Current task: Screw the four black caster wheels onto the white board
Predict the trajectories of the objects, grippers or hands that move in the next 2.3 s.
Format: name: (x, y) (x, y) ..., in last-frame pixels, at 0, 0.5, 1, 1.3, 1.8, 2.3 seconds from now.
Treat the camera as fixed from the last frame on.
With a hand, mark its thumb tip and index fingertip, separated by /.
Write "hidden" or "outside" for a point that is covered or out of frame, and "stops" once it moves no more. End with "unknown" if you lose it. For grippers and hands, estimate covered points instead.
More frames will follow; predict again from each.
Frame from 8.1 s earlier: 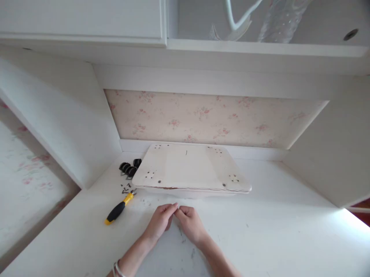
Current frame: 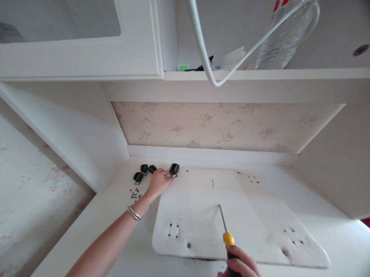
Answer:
yellow and black screwdriver: hidden hidden (216, 230) (194, 200) (188, 190) (187, 189)

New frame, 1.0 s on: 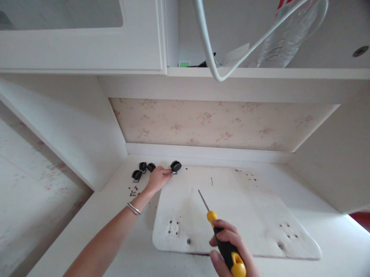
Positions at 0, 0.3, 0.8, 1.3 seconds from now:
yellow and black screwdriver: (217, 226) (195, 197) (189, 187) (188, 186)
right hand: (212, 244)/(213, 236) (194, 208)/(193, 204) (187, 196)/(186, 190) (186, 194)/(185, 189)

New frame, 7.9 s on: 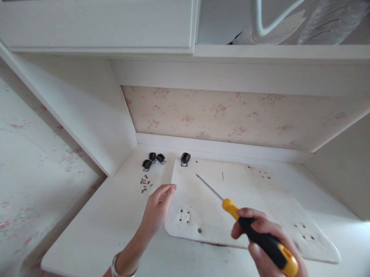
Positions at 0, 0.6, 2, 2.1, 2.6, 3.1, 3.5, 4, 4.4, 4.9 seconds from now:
yellow and black screwdriver: hidden (208, 152) (198, 155) (198, 154) (196, 154) (189, 148) (189, 148) (183, 150) (185, 151) (189, 152)
white board: (237, 202) (237, 202) (229, 207) (227, 207) (226, 207) (230, 209) stops
small dark screw: hidden (186, 164) (181, 169) (180, 169) (180, 169) hidden hidden hidden hidden hidden
left hand: (173, 188)/(177, 188) (178, 163)/(174, 161) (178, 172)/(175, 169) stops

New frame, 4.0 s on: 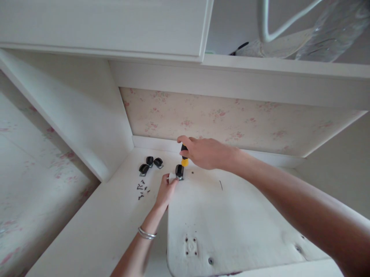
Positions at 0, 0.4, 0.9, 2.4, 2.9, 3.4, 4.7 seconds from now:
yellow and black screwdriver: (185, 157) (187, 157) (190, 159) (193, 160) (194, 161) (196, 161) (189, 160)
right hand: (181, 151)/(182, 145) (182, 151)/(186, 146) (186, 153)/(194, 148) (191, 151)/(197, 150) (193, 151)/(196, 148) (194, 150)/(191, 145) (186, 154)/(187, 150)

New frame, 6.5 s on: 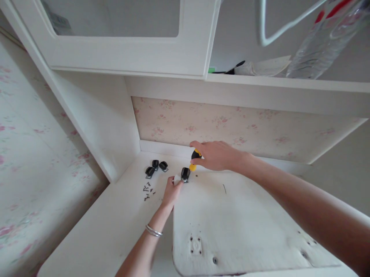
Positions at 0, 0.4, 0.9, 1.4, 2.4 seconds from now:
yellow and black screwdriver: (194, 162) (193, 163) (196, 164) (195, 164) (211, 177)
left hand: (182, 181)/(178, 178) (182, 181)/(178, 178) (182, 181)/(178, 178) (182, 181)/(178, 178) (138, 190)/(140, 192)
right hand: (192, 160)/(195, 152) (191, 159)/(191, 153) (191, 157)/(201, 155) (189, 159)/(203, 157) (220, 165)/(223, 177)

